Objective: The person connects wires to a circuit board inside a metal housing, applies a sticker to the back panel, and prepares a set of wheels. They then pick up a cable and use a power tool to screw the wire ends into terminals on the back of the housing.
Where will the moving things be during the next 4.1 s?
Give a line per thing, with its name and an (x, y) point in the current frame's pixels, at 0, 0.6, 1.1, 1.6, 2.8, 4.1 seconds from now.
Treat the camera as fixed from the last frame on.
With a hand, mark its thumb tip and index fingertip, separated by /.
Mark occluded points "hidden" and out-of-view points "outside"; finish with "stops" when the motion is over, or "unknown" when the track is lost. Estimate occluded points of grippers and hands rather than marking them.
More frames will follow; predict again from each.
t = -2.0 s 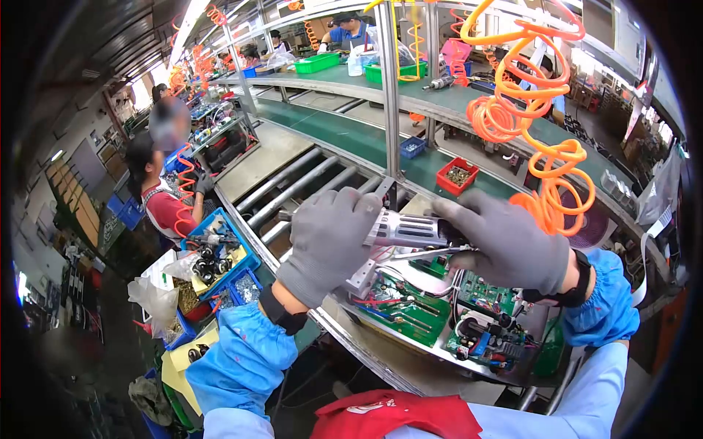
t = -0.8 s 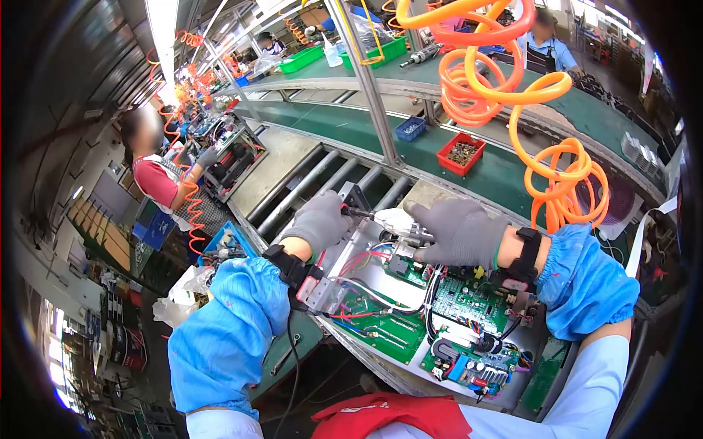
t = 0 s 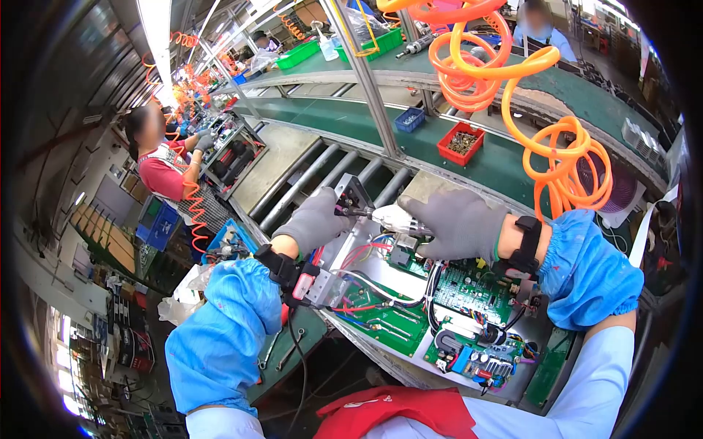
silver pneumatic screwdriver: (400, 221) (393, 220) (390, 228) (431, 193) hidden (533, 82)
red glue bottle: hidden hidden (281, 314) (281, 314) (290, 307) (362, 261)
left hand: (347, 221)/(329, 207) (345, 225)/(329, 209) (335, 233)/(327, 210) (333, 254)/(320, 222) (288, 322)/(282, 315) (357, 246)/(386, 248)
right hand: (430, 247)/(412, 201) (424, 249)/(406, 203) (423, 251)/(403, 209) (460, 225)/(444, 179) (483, 181)/(483, 168) (371, 242)/(382, 262)

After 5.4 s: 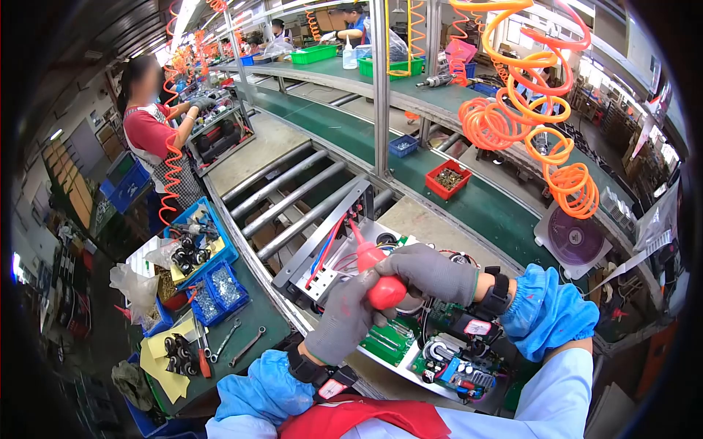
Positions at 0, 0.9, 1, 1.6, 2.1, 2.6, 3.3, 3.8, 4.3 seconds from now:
gray metal housing with circuit boards: (401, 307) (401, 307) (401, 307) (401, 303) (398, 292) (404, 299) (406, 300) (407, 302) (401, 303)
red glue bottle: (379, 278) (236, 305) (245, 309) stops
left hand: (369, 271)/(388, 279) (243, 316)/(233, 309) (248, 321)/(238, 315) (324, 285)/(309, 263) (343, 274)/(314, 246) (371, 243)/(340, 229) (369, 249)/(351, 225) (402, 290)/(398, 258) (338, 281)/(325, 249)
right hand: (381, 264)/(389, 284) (373, 228)/(374, 244) (354, 220)/(356, 233) (357, 171)/(363, 183) (377, 170)/(364, 188) (363, 218)/(359, 203) (354, 215)/(371, 200) (362, 211)/(371, 199) (362, 217)/(369, 198)

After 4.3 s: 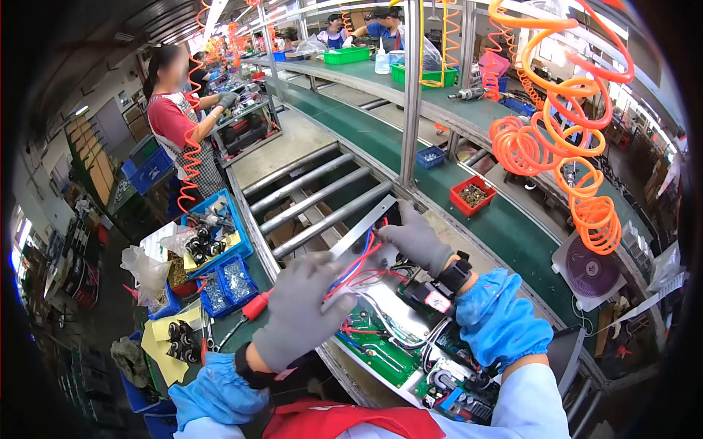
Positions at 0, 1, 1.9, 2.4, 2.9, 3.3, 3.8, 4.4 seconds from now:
gray metal housing with circuit boards: (409, 324) (359, 315) (435, 326) (455, 328) (432, 343) stops
black caster wheel: hidden hidden hidden hidden (185, 330) (185, 330) (185, 330) (182, 345)
left hand: (347, 299)/(337, 265) (339, 238)/(360, 212) unknown
right hand: (380, 233)/(390, 213) (385, 219)/(405, 195) unknown

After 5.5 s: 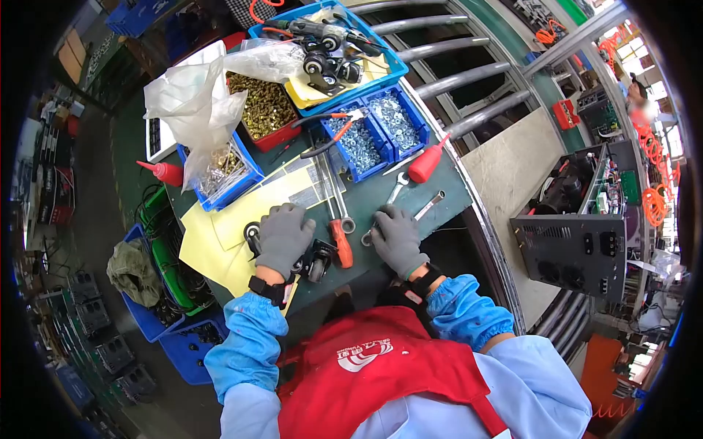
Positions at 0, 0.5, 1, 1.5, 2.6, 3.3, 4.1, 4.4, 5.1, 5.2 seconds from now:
metal tweezers: (320, 178) (320, 178) (320, 178) (318, 201) (319, 205) (299, 209) (543, 272) (564, 306) (590, 292) (590, 291)
translucent pinkish sticker: hidden hidden hidden hidden (303, 202) (408, 239) (547, 285) (566, 312) (592, 286) (592, 285)
left hand: (311, 223)/(303, 214) (327, 222)/(316, 206) (313, 226)/(300, 211) (314, 222)/(306, 211) (294, 205)/(295, 190) (272, 209)/(290, 191) (542, 291)/(534, 280) (566, 307)/(559, 303) (591, 281)/(586, 278) (591, 282)/(586, 278)
right hand: (377, 227)/(378, 213) (391, 185)/(389, 179) (334, 198)/(333, 197) (332, 205)/(327, 205) (339, 214)/(332, 200) (308, 212)/(312, 204) (551, 296)/(544, 291) (571, 319)/(563, 318) (592, 293)/(590, 292) (592, 292)/(589, 291)

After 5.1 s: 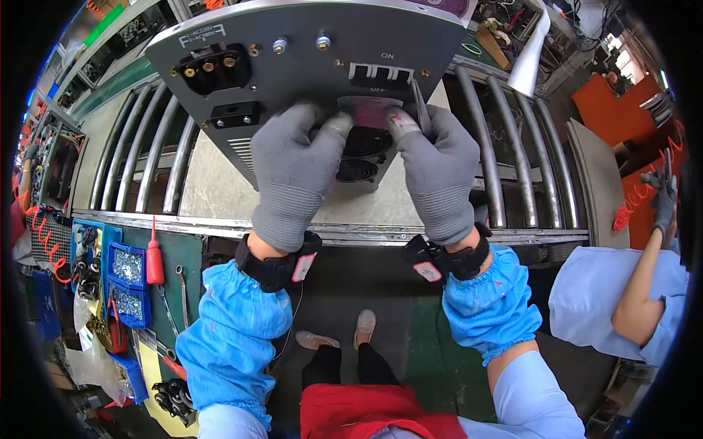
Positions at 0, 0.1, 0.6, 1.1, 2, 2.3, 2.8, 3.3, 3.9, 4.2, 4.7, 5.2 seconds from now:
metal tweezers: (421, 108) (420, 107) (419, 106) (380, 198) (335, 298) (242, 355) (189, 382) (538, 206) (585, 44) (568, 25) (562, 0) outside
left hand: (344, 118)/(333, 127) (346, 117)/(332, 127) (346, 112)/(331, 121) (337, 123)/(322, 117) (276, 289)/(289, 294) (205, 397)/(207, 390) (162, 395)/(166, 391) (398, 343)/(405, 313) outside outside outside outside
right hand: (394, 116)/(401, 117) (393, 115)/(400, 117) (392, 115)/(400, 118) (420, 121)/(419, 117) (346, 305)/(338, 303) (253, 363)/(251, 358) (198, 390)/(200, 379) (532, 216)/(517, 225) (591, 60)/(579, 50) (580, 41)/(567, 30) (570, 10)/(557, 2) (565, 2)/outside

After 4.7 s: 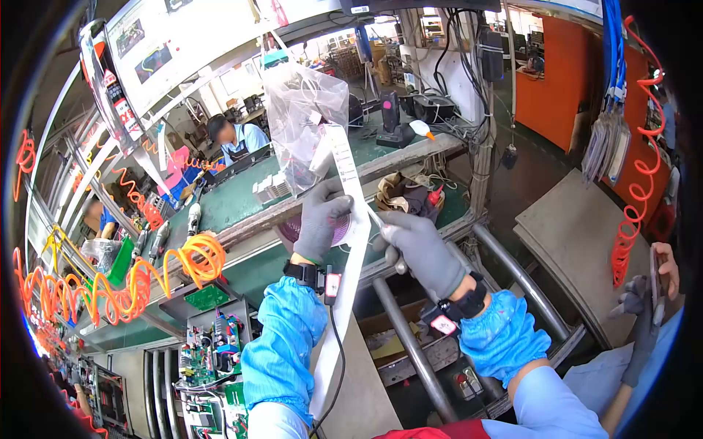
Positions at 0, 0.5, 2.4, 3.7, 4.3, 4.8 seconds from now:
metal tweezers: (376, 217) (367, 209) (441, 303) outside outside outside
long white label strip: (357, 219) (358, 222) (343, 232) stops
small white label: hidden (355, 199) (432, 291) outside outside hidden
left hand: (346, 200)/(350, 187) (349, 209)/(358, 192) (366, 413)/(366, 402) outside outside outside
right hand: (390, 232)/(375, 222) (380, 218)/(368, 215) (444, 318)/(446, 318) outside outside outside

